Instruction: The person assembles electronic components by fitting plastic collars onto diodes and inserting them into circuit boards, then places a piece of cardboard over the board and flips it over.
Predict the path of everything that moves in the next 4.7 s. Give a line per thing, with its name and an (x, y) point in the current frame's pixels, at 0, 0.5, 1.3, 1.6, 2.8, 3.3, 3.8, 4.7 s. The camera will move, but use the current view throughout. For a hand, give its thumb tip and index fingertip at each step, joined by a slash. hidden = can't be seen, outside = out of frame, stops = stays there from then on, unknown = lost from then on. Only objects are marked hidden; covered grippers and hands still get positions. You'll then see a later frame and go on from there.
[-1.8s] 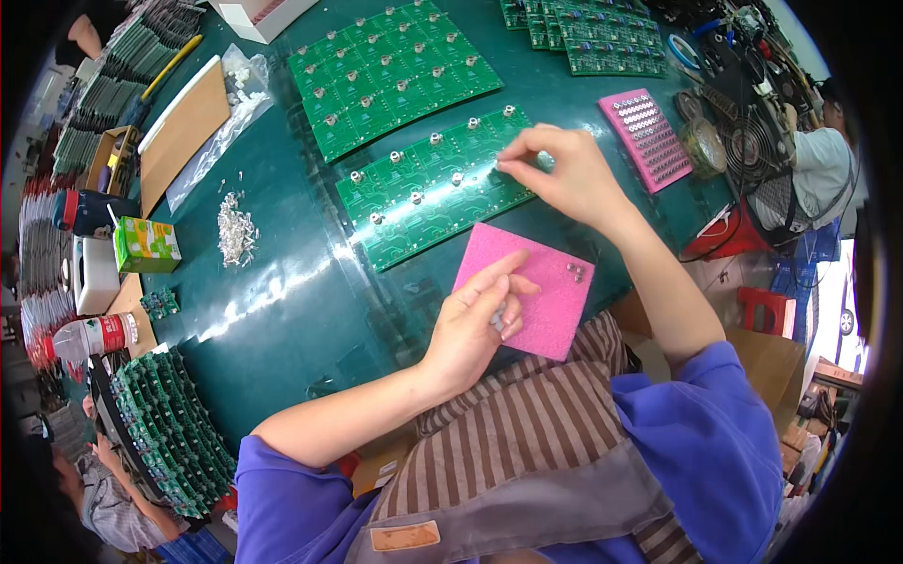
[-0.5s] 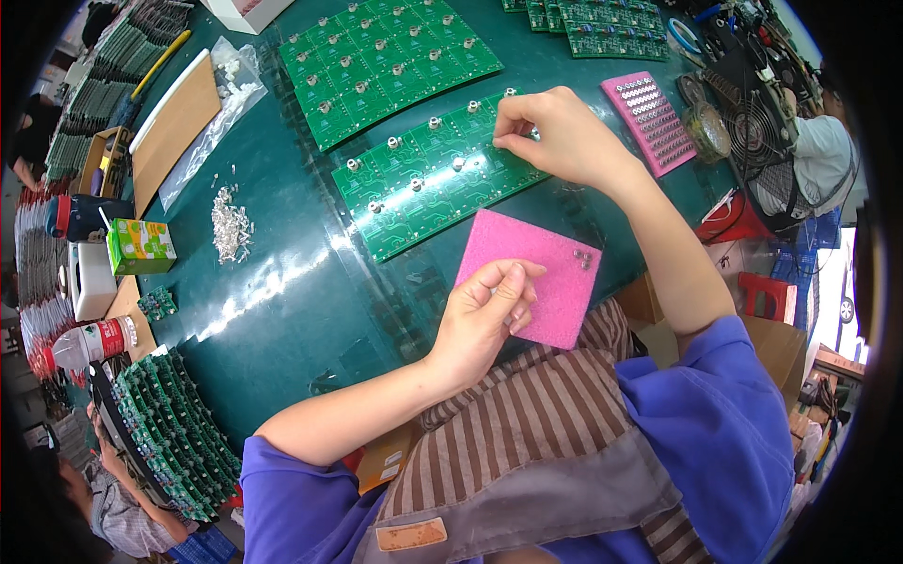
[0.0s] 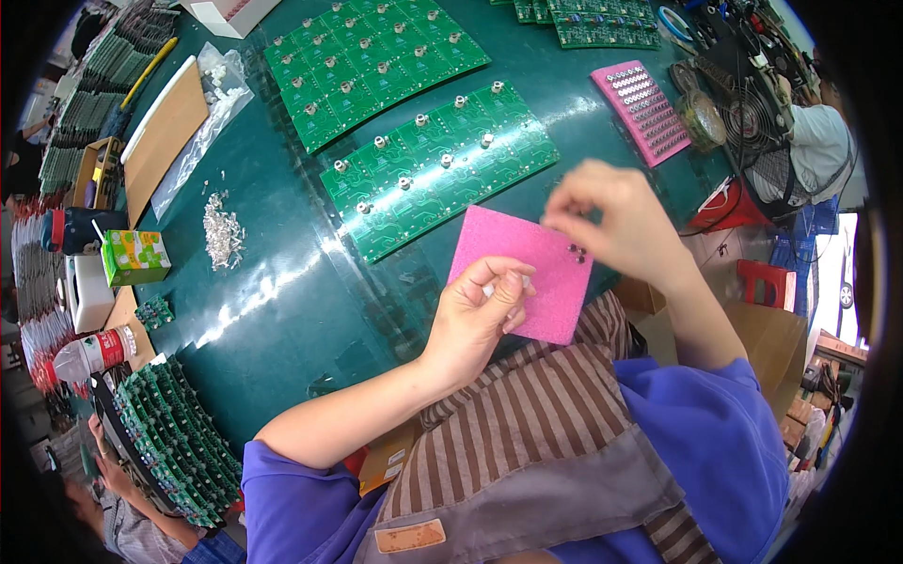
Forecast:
small metal diode: (571, 250) (570, 249) (528, 278) (533, 255) (520, 117) stops
left hand: (512, 274)/(527, 271) (517, 279)/(530, 267) (515, 283)/(524, 271) (524, 281)/(527, 249) unknown
right hand: (563, 220)/(567, 208) (582, 253)/(582, 244) (546, 282)/(543, 272) (548, 257)/(545, 248) (530, 117)/(531, 110) stops

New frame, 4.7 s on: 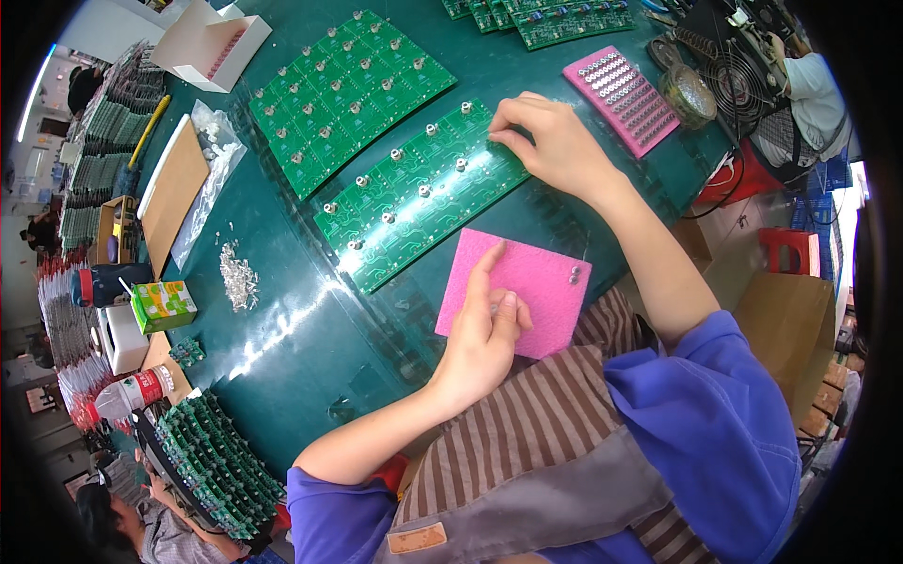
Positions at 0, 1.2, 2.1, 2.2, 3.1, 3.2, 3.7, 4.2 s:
green circuit board panel: (415, 197) (415, 197) (415, 197) (415, 197) (393, 186) (386, 176) (378, 156) (378, 156)
flat pink foam pad: (512, 293) (494, 343) stops
handful of white plastic collars: hidden hidden hidden hidden (471, 361) (468, 360) (467, 353) (453, 342)
small metal diode: (461, 164) (461, 164) (461, 164) (461, 164) (433, 142) (425, 132) (412, 116) (412, 116)
small metal diode: (491, 137) (491, 137) (491, 142) (494, 143) (467, 119) (459, 110) (445, 94) (445, 94)
left hand: (514, 297)/(497, 246) (481, 333)/(455, 298) (482, 333)/(454, 298) (482, 334)/(456, 297) (472, 329)/(470, 318) (466, 326)/(465, 317) (456, 320)/(466, 305) (427, 318)/(457, 309)
right hand: (501, 135)/(504, 128) (498, 136)/(506, 130) (503, 140)/(505, 136) (504, 145)/(506, 138) (466, 183)/(472, 169) (458, 175)/(464, 159) (496, 35)/(500, 14) (555, 24)/outside

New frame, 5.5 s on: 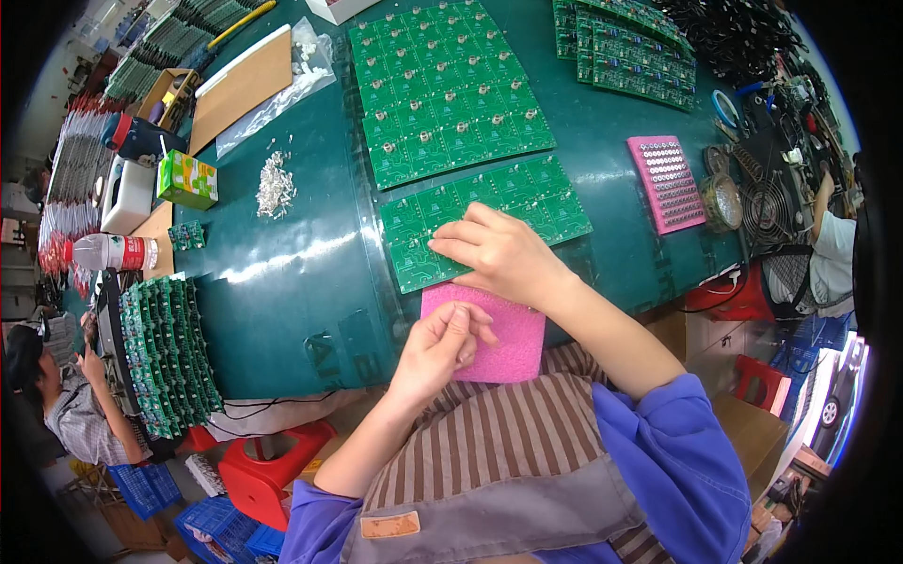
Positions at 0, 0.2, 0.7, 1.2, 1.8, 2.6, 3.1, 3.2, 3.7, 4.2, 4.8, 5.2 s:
small metal diode: (537, 315) (537, 315) (537, 315) (528, 300) (506, 297) (555, 157) stops
small metal diode: (537, 306) (537, 306) (537, 306) (537, 306) (537, 306) (537, 306) (537, 306) (537, 306) (537, 306) (536, 298) (503, 304) (527, 169)
left hand: (464, 306)/(485, 320) (456, 297)/(482, 314) (472, 302)/(490, 297) (488, 294)/(504, 288) (493, 298)/(503, 286) (476, 291)/(494, 277) (468, 287)/(493, 295) (469, 288)/(494, 298) (482, 296)/(493, 287) (489, 298)/(496, 289) (492, 302)/(498, 290) (480, 303)/(489, 278)
right hand: (465, 279)/(438, 248) (459, 276)/(438, 236) (535, 319)/(539, 299) (538, 305)/(538, 297) (516, 301)/(517, 291) (563, 159)/(564, 151) (560, 160)/(560, 153) (560, 162)/(560, 156) (542, 287)/(548, 270) (548, 301)/(545, 294) (513, 307)/(513, 298) (539, 174)/(539, 167)

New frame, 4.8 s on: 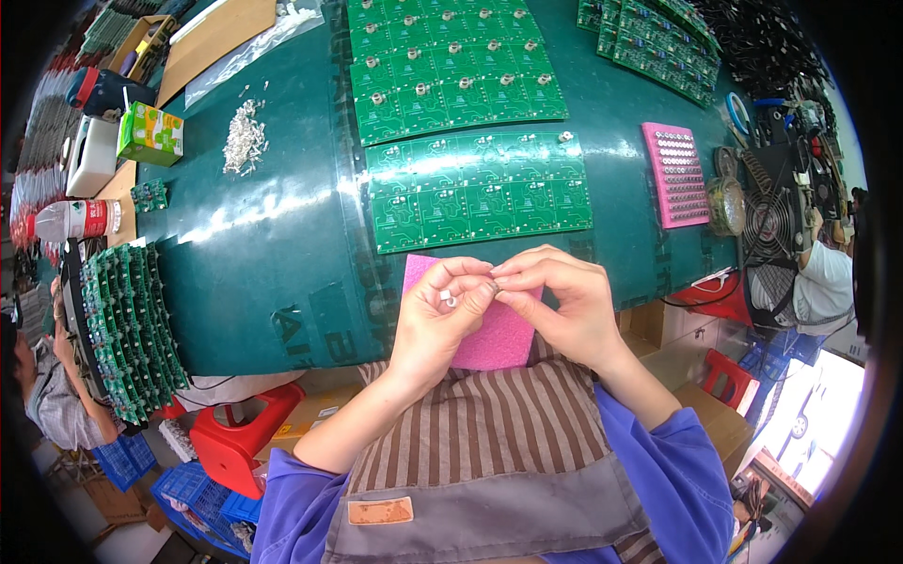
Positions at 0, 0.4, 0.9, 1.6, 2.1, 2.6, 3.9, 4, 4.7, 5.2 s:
small metal diode: (497, 288) (537, 140) (524, 128) (524, 129) (525, 132) stops
left hand: (484, 285)/(491, 271) (470, 284)/(481, 255) (460, 270)/(473, 250) (437, 268)/(470, 254) (439, 265)/(463, 271) (459, 281)/(485, 263) (462, 288)/(481, 277) stops
right hand: (508, 293)/(508, 283) (550, 147)/(550, 139) (535, 129)/(535, 122) (534, 129)/(535, 122) (535, 133)/(538, 126) (594, 131)/(597, 121) (675, 220)/(651, 118) (668, 216)/(654, 114) (666, 198)/(638, 106) (639, 150)/(680, 136)

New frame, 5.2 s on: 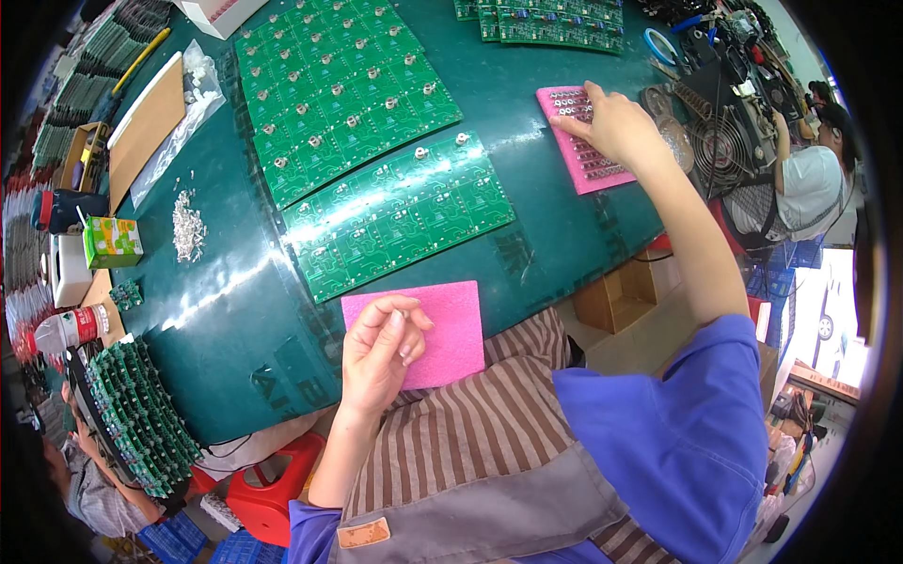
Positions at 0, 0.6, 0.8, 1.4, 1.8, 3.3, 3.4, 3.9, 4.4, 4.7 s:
small metal diode: hidden (557, 92) (545, 89) (427, 308) (423, 313) (379, 168) (380, 167) (383, 168) stops
right hand: (555, 122)/(598, 92) (558, 91)/(566, 89) (551, 100)/(555, 96) (442, 311)/(431, 300) (442, 314)/(431, 301) (393, 162)/(393, 154) (393, 161)/(394, 153) (408, 161)/(404, 155) (575, 101)/(581, 98) (574, 102)/(582, 103)

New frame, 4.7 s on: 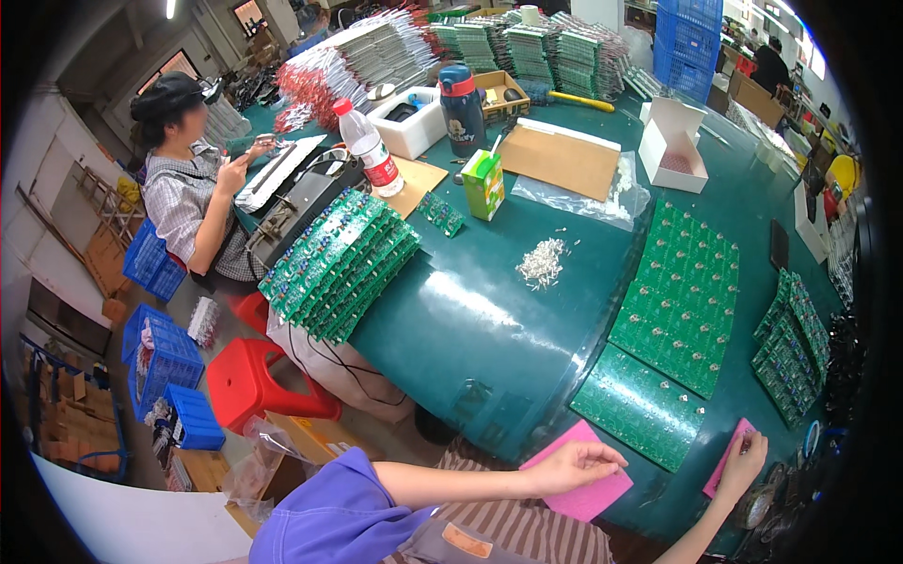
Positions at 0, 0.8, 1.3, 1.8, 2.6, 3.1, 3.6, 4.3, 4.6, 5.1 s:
small metal diode: hidden (749, 436) (619, 463) (623, 459) (651, 361) (642, 365) stops
left hand: (614, 468)/(624, 463) (611, 472)/(620, 466) (608, 463)/(614, 459) (609, 463)/(616, 456) (593, 456)/(610, 440) (587, 456)/(604, 437) (594, 439)/(607, 433) stops
right hand: (745, 437)/(747, 441) (749, 434)/(752, 435) (619, 471)/(626, 464) (627, 463)/(633, 459) (655, 372)/(658, 367) (649, 366)/(651, 362) (650, 367)/(652, 362) (648, 365)/(650, 359) (648, 367)/(651, 363) (646, 374)/(650, 370)

